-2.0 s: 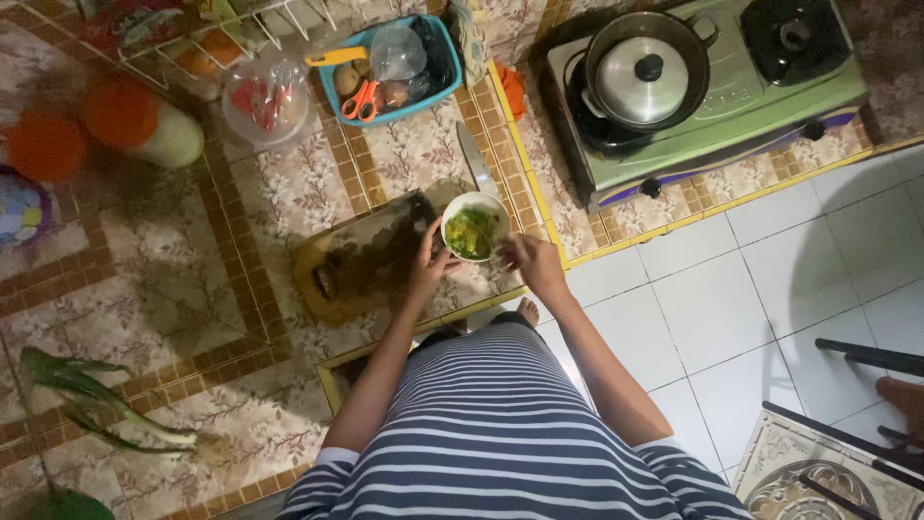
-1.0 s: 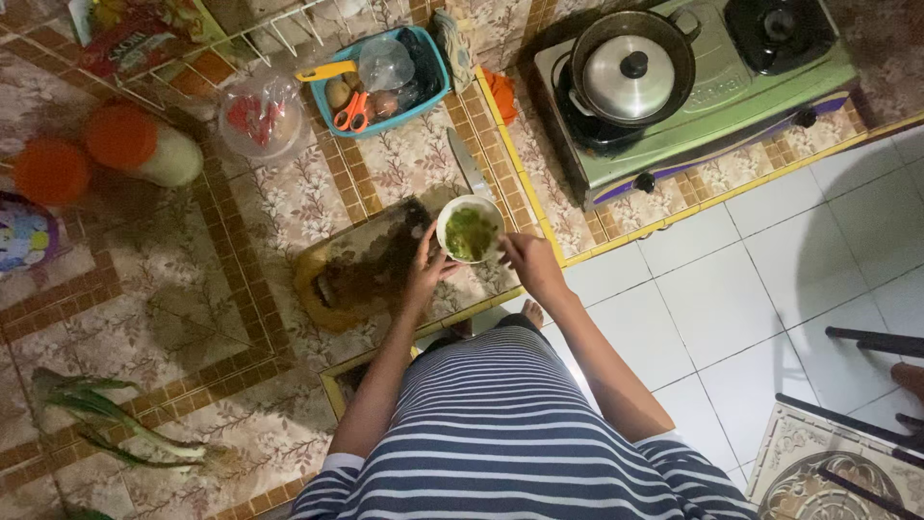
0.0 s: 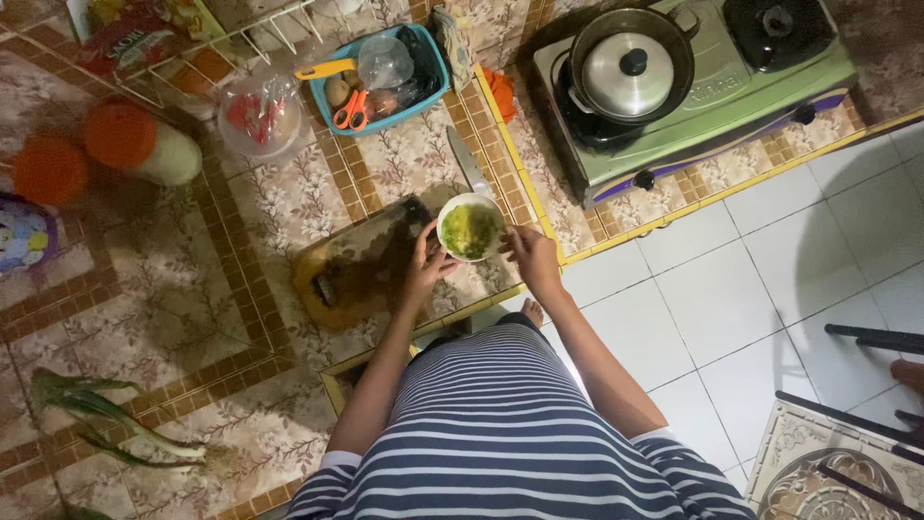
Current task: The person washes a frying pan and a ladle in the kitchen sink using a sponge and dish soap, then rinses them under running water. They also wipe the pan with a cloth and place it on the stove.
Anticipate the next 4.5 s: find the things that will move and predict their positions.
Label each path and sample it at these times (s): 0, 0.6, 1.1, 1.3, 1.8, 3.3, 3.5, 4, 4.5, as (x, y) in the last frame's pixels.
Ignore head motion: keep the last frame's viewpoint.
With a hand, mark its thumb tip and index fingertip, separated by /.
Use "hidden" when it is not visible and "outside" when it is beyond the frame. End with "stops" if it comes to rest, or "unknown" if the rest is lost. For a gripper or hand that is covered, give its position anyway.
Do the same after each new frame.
left hand: (445, 246)/(435, 222) (427, 223)/(414, 202) (454, 251)/(434, 220) (450, 247)/(433, 223) (444, 240)/(440, 217) (453, 254)/(435, 226) stops
right hand: (511, 231)/(506, 228) (497, 244)/(490, 228) (509, 217)/(502, 215) (510, 219)/(505, 220) (511, 220)/(507, 219) (515, 231)/(512, 225) (513, 229)/(505, 231) (505, 233)/(504, 230) (497, 245)/(491, 236)

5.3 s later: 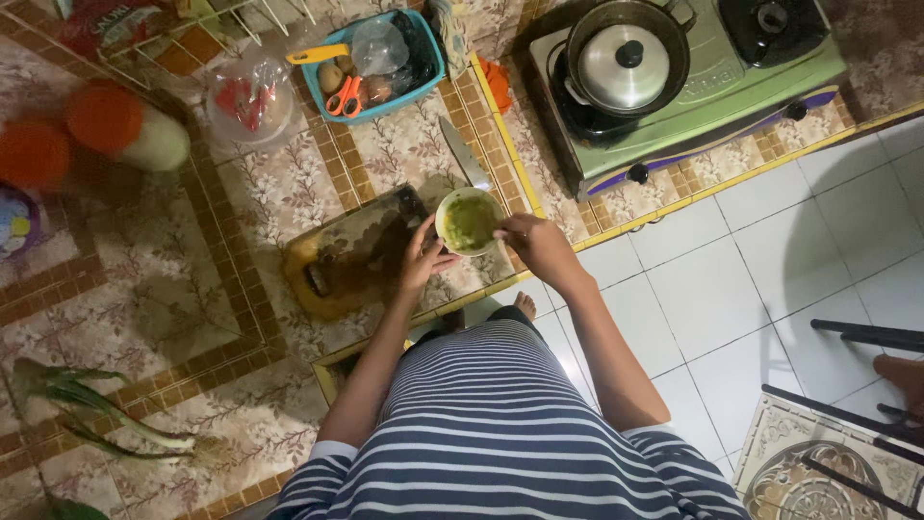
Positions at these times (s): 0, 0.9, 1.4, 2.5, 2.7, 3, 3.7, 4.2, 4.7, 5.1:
small white bowl of egg mixture: (469, 222) (471, 224) (469, 222) (464, 225) (465, 224) (465, 224) (466, 224) (462, 219) (474, 193) (474, 193)
metal spoon: (489, 231) (494, 233) (486, 237) (487, 232) (483, 218) (491, 226) (490, 236) (503, 227) (513, 212) (513, 212)
left hand: (440, 239)/(433, 218) (437, 237)/(435, 217) (432, 238)/(434, 218) (437, 241)/(430, 219) (438, 240)/(429, 218) (438, 238)/(430, 217) (440, 240)/(432, 218) (430, 243)/(421, 223) (395, 326)/(382, 312) (394, 488)/(378, 482)
right hand: (500, 239)/(500, 231) (502, 230)/(500, 226) (494, 236)/(492, 231) (494, 227)/(491, 230) (499, 235)/(490, 218) (503, 231)/(498, 224) (502, 230)/(495, 233) (493, 240)/(506, 230) (440, 290)/(437, 290) (395, 483)/(395, 486)

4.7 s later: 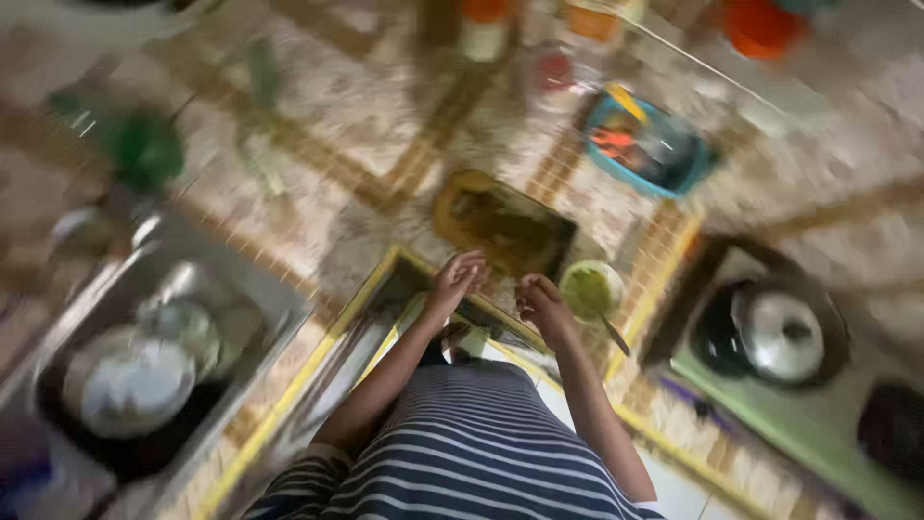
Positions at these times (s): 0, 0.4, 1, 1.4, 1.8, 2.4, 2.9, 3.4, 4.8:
small black frying pan: (144, 441) (144, 441) (144, 441) (112, 424) (60, 453) outside outside outside outside
small white soap cup: (82, 234) (82, 234) (82, 234) (82, 234) (82, 234) (82, 234) (4, 210) (147, 288) outside
worn dish sponge: hidden (46, 219) (46, 219) (46, 219) (46, 219) (46, 219) (46, 219) (174, 286) outside
green dish soap bottle: (133, 142) (133, 142) (133, 142) (133, 142) (133, 142) (133, 142) (133, 142) (133, 142) (134, 206)
left hand: (476, 266)/(480, 252) (338, 333)/(336, 318) outside (43, 480)/(71, 488) (26, 513)/outside outside outside outside outside/(24, 512)
right hand: (524, 287)/(522, 286) (356, 323)/(352, 325) (174, 408)/(172, 408) (101, 408)/(100, 408) (63, 353)/(58, 350) (44, 142)/(45, 101) (35, 235)/(20, 224) (222, 280)/(220, 274) (113, 192)/(108, 168)

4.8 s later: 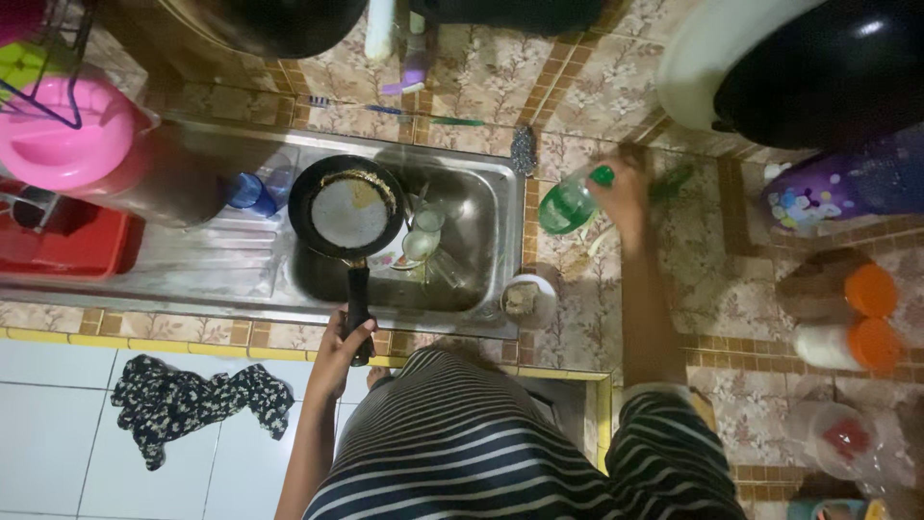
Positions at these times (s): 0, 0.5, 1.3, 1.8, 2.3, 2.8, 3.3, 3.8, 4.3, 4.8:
small black frying pan: (346, 208) (382, 190) (386, 195) (392, 196) (403, 211) (403, 206) (398, 199) (403, 202) (438, 206) (412, 202)
worn dish sponge: (521, 300) (521, 300) (521, 300) (521, 300) (521, 300) (521, 300) (546, 275) (539, 265) (439, 185) (424, 199)
green dish soap bottle: (577, 198) (589, 202) (586, 341) (589, 344) (599, 324) (598, 184) (582, 186) stops
left hand: (370, 324)/(364, 312) (384, 315)/(380, 295) (381, 295)/(380, 291) (384, 297)/(385, 290) (364, 293)/(388, 292) (395, 315)/(394, 306) (395, 308)/(392, 296) (395, 312)/(392, 298) (412, 312)/(406, 307) (391, 313)/(389, 307)
right hand: (582, 183)/(595, 169) (576, 198)/(614, 178) (563, 308)/(554, 312) (576, 310)/(561, 319) (601, 301)/(600, 299) (586, 180)/(628, 165) (535, 290)/(543, 271) (538, 264)/(540, 264) (443, 198)/(435, 177) (443, 209)/(426, 200)

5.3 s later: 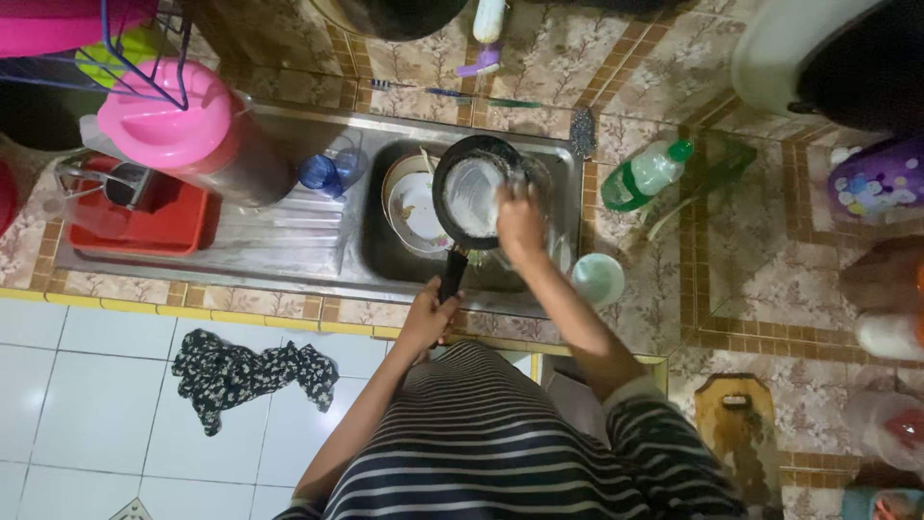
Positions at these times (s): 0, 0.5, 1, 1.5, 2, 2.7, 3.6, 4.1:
small black frying pan: (479, 192) (477, 192) (489, 187) (492, 195) (500, 191) (499, 181) (483, 177) (479, 190)
worn dish sponge: (511, 191) (505, 199) (467, 227) (491, 222) (528, 181) (510, 217) (519, 175) (504, 215)
right hand: (512, 200)/(504, 190) (508, 207)/(501, 185) (475, 233)/(459, 207) (481, 221)/(487, 197) (521, 181)/(510, 160) (495, 226)/(492, 198) (504, 185)/(511, 160) (492, 213)/(494, 193)

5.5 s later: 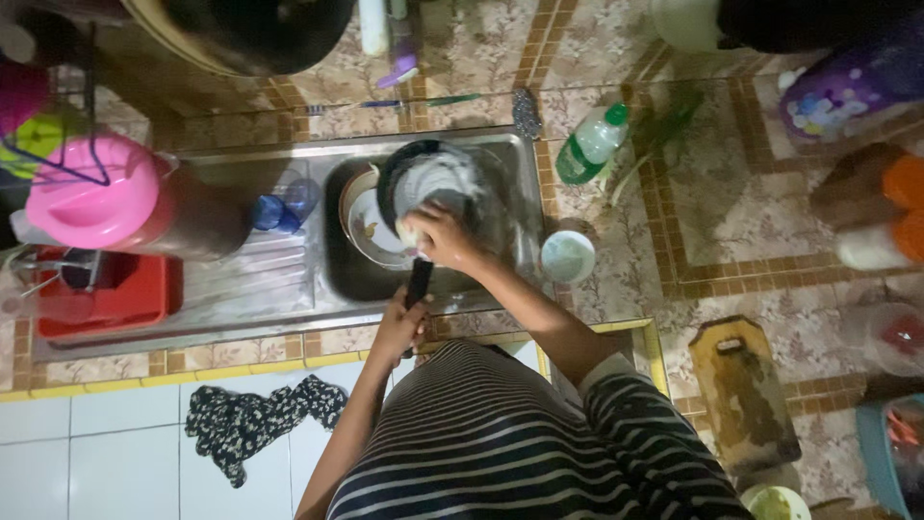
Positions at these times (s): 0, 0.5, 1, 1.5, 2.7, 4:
small black frying pan: (430, 194) (453, 198) (432, 200) (426, 194) (461, 191) (433, 188)
worn dish sponge: (413, 230) (428, 233) (585, 261) hidden hidden hidden
purple tap handle: (399, 72) (399, 72) (399, 72) (462, 69) (451, 83) (451, 83)
left hand: (428, 304)/(427, 298) (453, 308)/(448, 303) (439, 300)/(433, 300) (435, 294)/(427, 293) (445, 290)/(440, 291) (416, 287)/(414, 287)
right hand: (426, 238)/(409, 224) (440, 243)/(425, 229) (584, 256)/(578, 249) (457, 71)/(459, 62) (427, 130)/(424, 143) (418, 116)/(417, 118)

